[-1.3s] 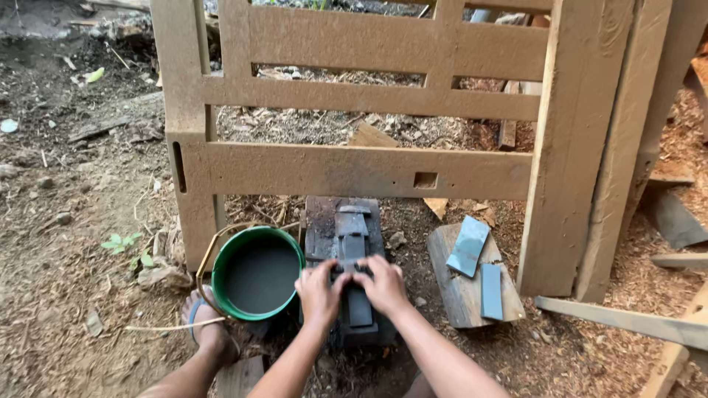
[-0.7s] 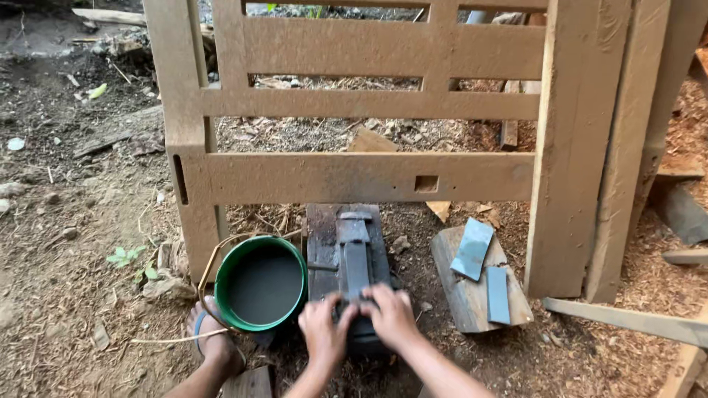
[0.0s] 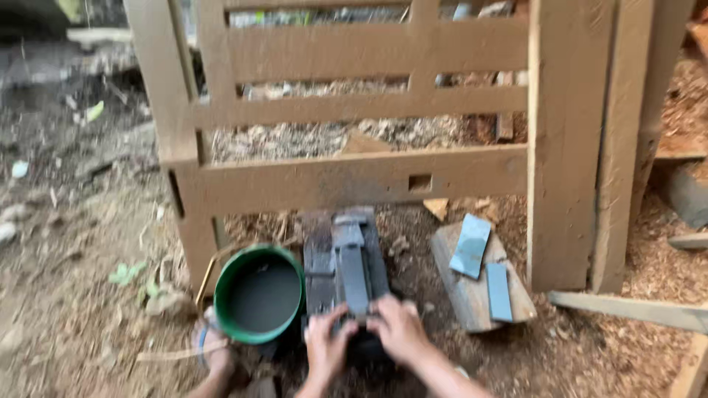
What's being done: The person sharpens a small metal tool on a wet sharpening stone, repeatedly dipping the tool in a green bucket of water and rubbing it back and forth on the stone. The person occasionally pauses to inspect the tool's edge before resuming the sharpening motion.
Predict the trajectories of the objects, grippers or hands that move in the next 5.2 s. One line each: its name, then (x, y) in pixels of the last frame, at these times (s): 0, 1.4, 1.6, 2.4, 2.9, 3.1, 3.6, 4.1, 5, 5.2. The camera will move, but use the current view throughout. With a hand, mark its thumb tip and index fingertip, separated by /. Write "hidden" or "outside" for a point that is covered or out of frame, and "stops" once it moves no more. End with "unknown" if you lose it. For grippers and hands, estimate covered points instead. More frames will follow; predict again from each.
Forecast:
dark metal blade sharpening holder: (360, 318) (355, 261) (359, 301) (356, 308) (360, 322) (348, 266) (353, 299) (356, 315) (355, 283) (359, 293)
left hand: (355, 304)/(345, 288) (353, 284)/(343, 269) (357, 306)/(346, 287) (354, 312)/(343, 294) (356, 316)/(343, 299) (348, 288)/(336, 276) (353, 303)/(338, 288) (349, 305)/(336, 294) (350, 297)/(342, 281) (356, 304)/(347, 286)
right hand: (364, 310)/(367, 296) (367, 282)/(370, 274) (368, 299)/(371, 289) (362, 309)/(365, 296) (363, 309)/(364, 301) (358, 285)/(364, 274) (361, 300)/(363, 289) (359, 308)/(361, 295) (367, 291)/(369, 283) (366, 298)/(370, 288)

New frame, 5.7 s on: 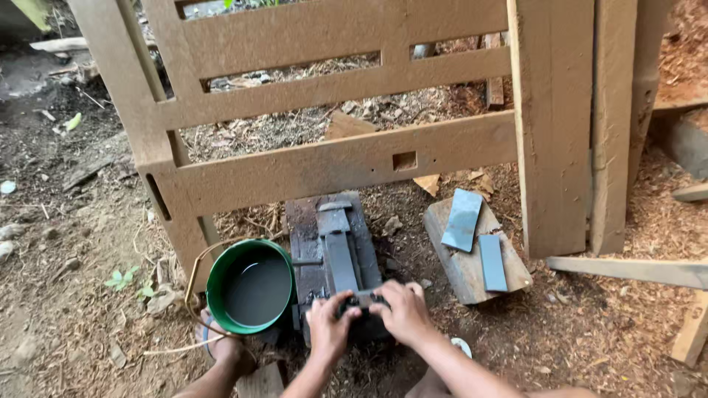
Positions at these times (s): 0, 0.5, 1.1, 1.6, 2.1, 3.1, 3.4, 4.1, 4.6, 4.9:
dark metal blade sharpening holder: (363, 300) (356, 266) (357, 267) (356, 314) (348, 275) (349, 286) (344, 269) (352, 274) (354, 257) (358, 283)
left hand: (357, 292)/(348, 275) (353, 277)/(345, 262) (354, 282)/(344, 265) (352, 307)/(339, 289) (348, 290)/(335, 278) (348, 297)/(334, 285) (343, 287)/(329, 276) (350, 290)/(339, 274) (350, 280)/(342, 264) (354, 289)/(347, 273)
right hand: (367, 285)/(371, 277) (366, 271)/(370, 265) (365, 277)/(370, 268) (360, 299)/(363, 286) (358, 282)/(359, 275) (358, 290)/(360, 280) (357, 285)/(361, 274) (360, 279)/(365, 272) (365, 277)/(372, 270) (368, 288)/(373, 278)

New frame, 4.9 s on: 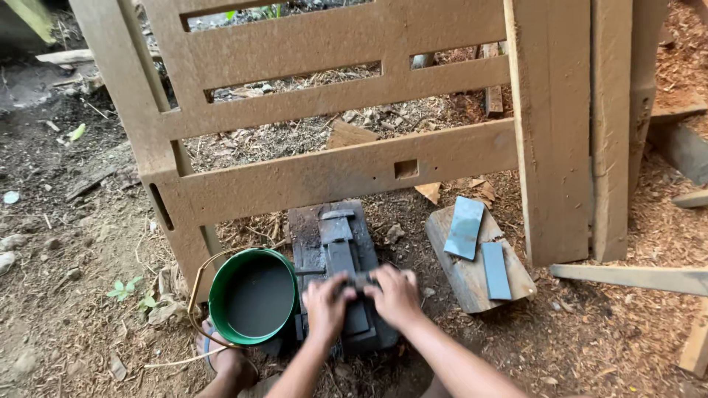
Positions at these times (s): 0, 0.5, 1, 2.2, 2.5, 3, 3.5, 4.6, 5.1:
dark metal blade sharpening holder: (357, 282) (360, 250) (376, 292) (277, 275) (265, 286) (298, 270) (328, 291) (333, 283) (333, 281)
left hand: (354, 288)/(347, 272) (357, 274)/(348, 260) (365, 303)/(352, 286) (283, 297)/(277, 289) (269, 292)/(270, 287) (291, 289)/(283, 278) (333, 314)/(325, 308) (327, 292)/(311, 292) (338, 287)/(319, 287)
right hand: (367, 287)/(372, 277) (368, 268)/(373, 259) (390, 319)/(375, 273) (329, 299)/(328, 255) (339, 295)/(336, 257) (322, 313)/(323, 277) (349, 307)/(337, 256) (350, 306)/(340, 246) (345, 304)/(340, 246)

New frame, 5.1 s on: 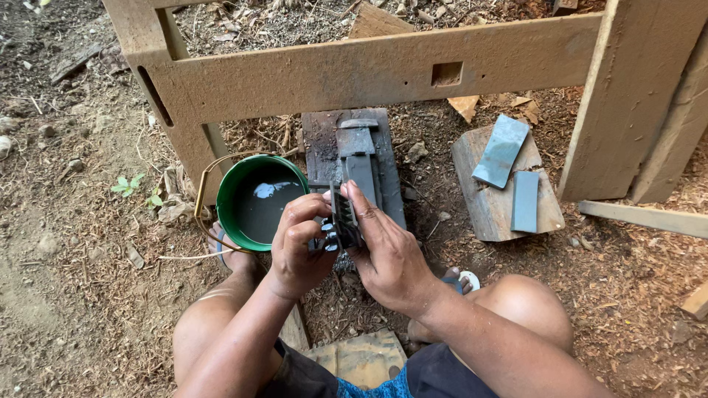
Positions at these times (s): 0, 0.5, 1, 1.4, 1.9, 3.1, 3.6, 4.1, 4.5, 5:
dark metal blade sharpening holder: (342, 219) (348, 222) (343, 228) (345, 228) (336, 218) (332, 241) (364, 213) (354, 217) (346, 214) (353, 202)
left hand: (347, 225)/(326, 225) (332, 240)/(307, 231) (348, 235)/(336, 223) (334, 241)/(319, 229) (342, 245)/(323, 230) (334, 257)/(322, 243) (353, 227)/(347, 193) (330, 196)/(357, 184) (325, 187)/(362, 187) (335, 190)/(361, 189)
right hand: (354, 245)/(354, 180) (363, 246)/(359, 184) (352, 249)/(352, 188) (360, 248)/(355, 188) (355, 245)/(352, 187) (345, 260)/(341, 232) (350, 235)/(367, 188) (352, 227)/(350, 189) (335, 226)/(337, 180) (340, 200)/(369, 201)

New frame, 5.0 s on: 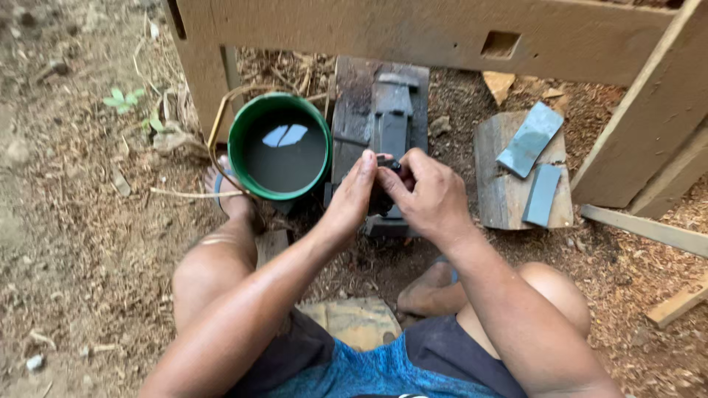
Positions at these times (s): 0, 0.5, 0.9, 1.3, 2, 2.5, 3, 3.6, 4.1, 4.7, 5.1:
dark metal blade sharpening holder: (386, 179) (386, 183) (376, 173) (378, 179) (364, 188) (357, 173) (360, 166) (362, 191) (365, 180) (364, 176) (371, 179)
left hand: (367, 164)/(390, 166) (364, 165)/(393, 183) (357, 150)/(388, 167) (351, 152)/(383, 177) (341, 143)/(366, 173) (345, 156)/(367, 172) (329, 143)/(357, 157) (347, 150)/(364, 168) (343, 147)/(366, 160) (331, 148)/(354, 162) (342, 146)/(368, 162)
right hand: (379, 175)/(405, 179) (382, 173)/(405, 183) (372, 166)/(394, 174) (371, 175)/(395, 179) (389, 197)/(366, 197) (382, 167)/(385, 176) (365, 176)/(380, 188) (382, 218)/(371, 206) (383, 207)/(391, 190) (383, 206)/(400, 194) (391, 202)/(400, 188)

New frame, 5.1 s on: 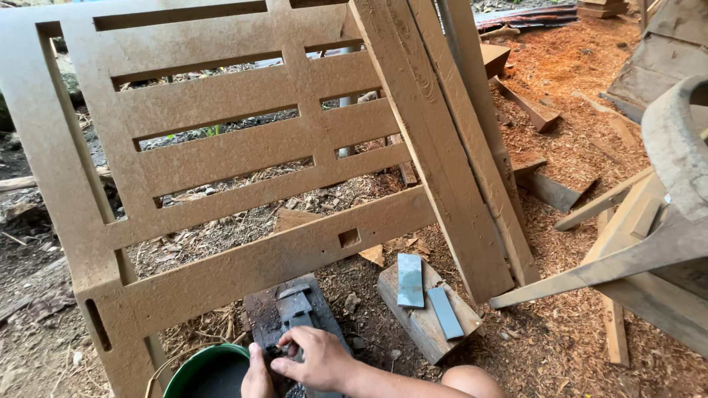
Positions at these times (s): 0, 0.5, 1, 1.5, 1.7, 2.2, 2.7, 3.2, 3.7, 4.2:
dark metal blade sharpening holder: (277, 359) (281, 364) (279, 364) (277, 366) (277, 352) (265, 357) (252, 373) (277, 370) (262, 365) (255, 367)
small slotted metal planer blade: hidden hidden hidden hidden hidden (275, 355) (301, 376) stops
small slotted metal planer blade: hidden hidden hidden hidden hidden hidden (256, 370) (283, 367) (299, 332) (294, 330)
left hand: (249, 346)/(278, 348) (273, 325)/(297, 327) (241, 347)/(269, 349) (253, 344)/(280, 339) (251, 338)/(279, 339) (263, 354)/(258, 339) (262, 369)/(261, 355) (272, 366)/(270, 346) (255, 363)/(251, 346) (253, 359)/(246, 345)
right hand: (285, 367)/(289, 352) (284, 371)/(289, 356) (285, 364)/(286, 353) (282, 393)/(251, 332) (280, 387)/(262, 314) (283, 383)/(263, 334) (311, 390)/(295, 353) (286, 395)/(277, 356) (299, 355)/(305, 325) (299, 382)/(302, 355)

